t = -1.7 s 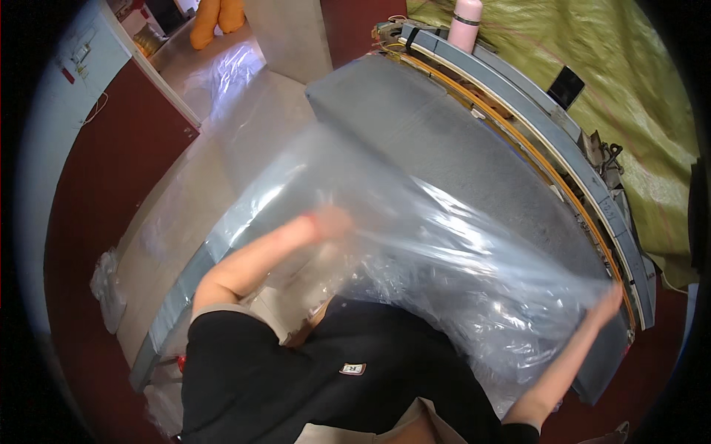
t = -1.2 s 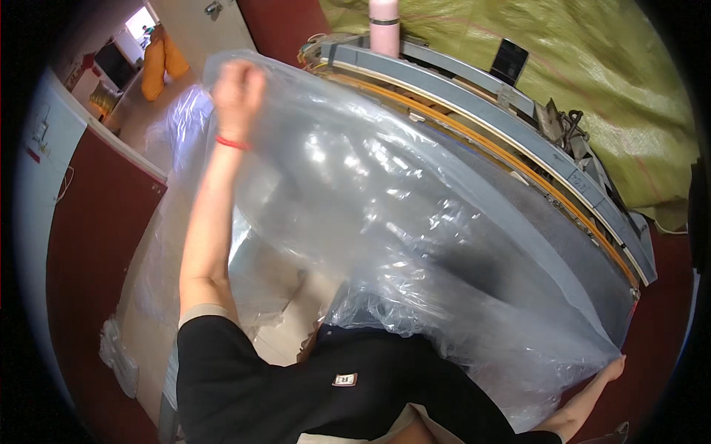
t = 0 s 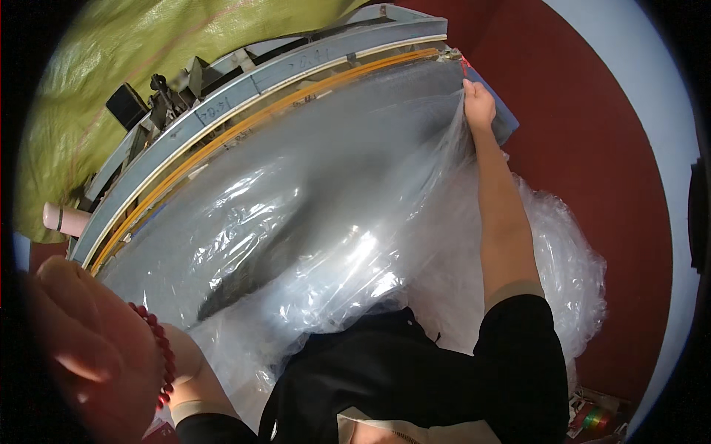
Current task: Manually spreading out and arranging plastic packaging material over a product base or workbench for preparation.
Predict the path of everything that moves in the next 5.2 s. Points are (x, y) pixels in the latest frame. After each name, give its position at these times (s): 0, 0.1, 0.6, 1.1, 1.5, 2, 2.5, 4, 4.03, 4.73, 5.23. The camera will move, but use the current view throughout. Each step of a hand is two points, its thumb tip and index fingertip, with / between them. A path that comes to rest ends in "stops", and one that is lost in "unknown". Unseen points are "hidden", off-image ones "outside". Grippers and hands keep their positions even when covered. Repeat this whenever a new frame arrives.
clear plastic sheet: (339, 239) (340, 238) (333, 241) (337, 239) (344, 233) (363, 222) (364, 230) (240, 286) (241, 285) (256, 280) (270, 230)
right hand: (467, 81)/(470, 89) (468, 81)/(471, 89) (466, 81)/(468, 89) (466, 81)/(469, 89) (467, 80)/(470, 89) (466, 81)/(467, 92) (466, 82)/(467, 90) (479, 81)/(481, 87) (479, 81)/(482, 88) (528, 86)/(520, 87) (419, 52)/(419, 60)

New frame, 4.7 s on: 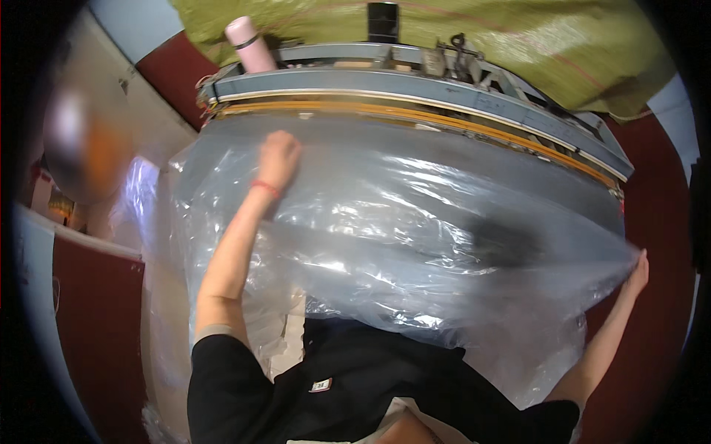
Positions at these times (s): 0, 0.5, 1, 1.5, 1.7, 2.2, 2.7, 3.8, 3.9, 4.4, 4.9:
clear plastic sheet: (394, 244) (434, 217) (426, 217) (363, 221) (355, 236) (406, 247) (421, 244) (437, 241) (427, 228) (422, 216) (423, 233)
left hand: (295, 144)/(292, 144) (249, 111)/(251, 118) (250, 111)/(252, 112) (219, 150)/(214, 149) (236, 172)/(230, 167) (310, 199)/(297, 163) (329, 167)/(321, 135) (288, 115)/(291, 119) (268, 112)/(270, 116) (256, 108)/(258, 112) (274, 129)/(281, 135)
right hand: (645, 251)/(641, 248) (599, 172)/(595, 178) (610, 184)/(611, 186) (429, 157)/(435, 149) (484, 164)/(487, 168) (601, 251)/(602, 261) (605, 265)/(605, 274) (616, 215)/(614, 215) (600, 188)/(597, 190) (599, 171)/(596, 174) (597, 238)/(596, 253)

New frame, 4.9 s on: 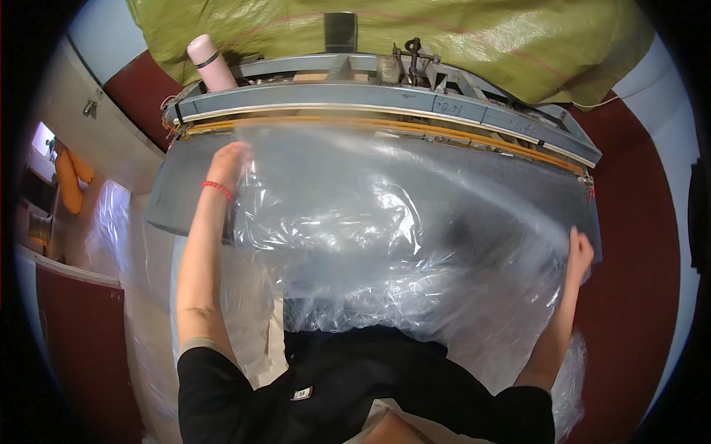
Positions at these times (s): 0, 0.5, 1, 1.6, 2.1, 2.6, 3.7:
clear plastic sheet: (394, 239) (372, 263) (375, 270) (322, 226) (308, 222) (303, 223) (235, 265)
left hand: (243, 142)/(251, 148) (335, 191)/(316, 189) (261, 306)/(264, 302) (192, 171)/(168, 161) (164, 165)/(160, 159) (190, 271)/(189, 268) (156, 367)/(158, 365)
right hand: (573, 231)/(574, 246) (493, 208)/(495, 189) (520, 106)/(513, 102) (587, 213)/(586, 217) (593, 217)/(597, 224) (580, 167)/(586, 164) (423, 125)/(430, 121)

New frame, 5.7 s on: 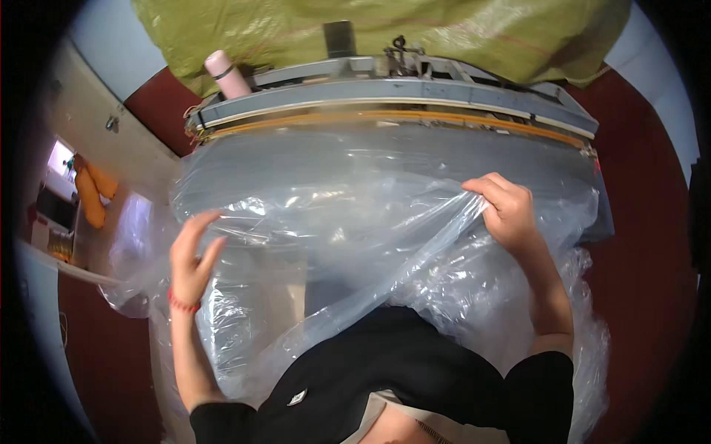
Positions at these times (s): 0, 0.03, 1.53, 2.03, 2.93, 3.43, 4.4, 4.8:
clear plastic sheet: (367, 244) (374, 246) (485, 244) (491, 244) (356, 220) (361, 222) (402, 214) (404, 201)
left hand: (214, 262)/(211, 234) (253, 232)/(253, 194) (455, 203)/(458, 202) (442, 203)/(448, 205) (224, 173)/(220, 159) (278, 169)/(276, 152) (259, 126)/(261, 131) (236, 128)/(235, 136)
right hand: (493, 196)/(474, 184) (501, 203)/(482, 189) (542, 167)/(540, 166) (587, 185)/(591, 191) (594, 185)/(597, 191) (594, 185)/(598, 189) (599, 166)/(597, 167) (560, 137)/(561, 141)

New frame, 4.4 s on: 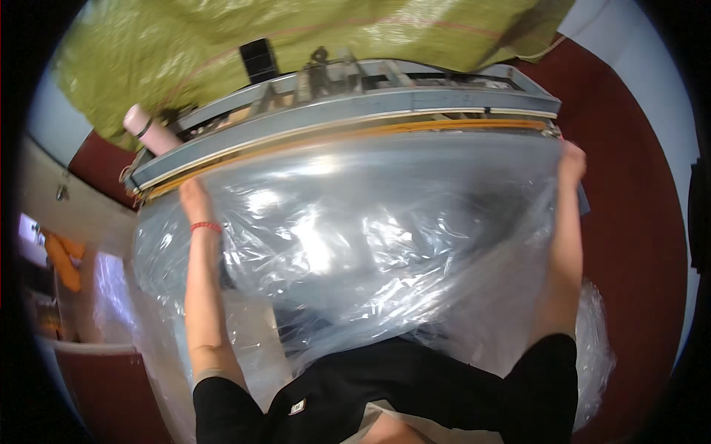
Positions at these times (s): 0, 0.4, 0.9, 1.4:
clear plastic sheet: (367, 244) (368, 228) (348, 240) (301, 266)
left hand: (210, 169)/(214, 174) (190, 173)/(190, 181) (188, 180)/(189, 181) (162, 234)/(159, 235)
right hand: (577, 153)/(575, 153) (532, 126)/(533, 131) (535, 122)/(535, 124) (329, 194)/(334, 185)

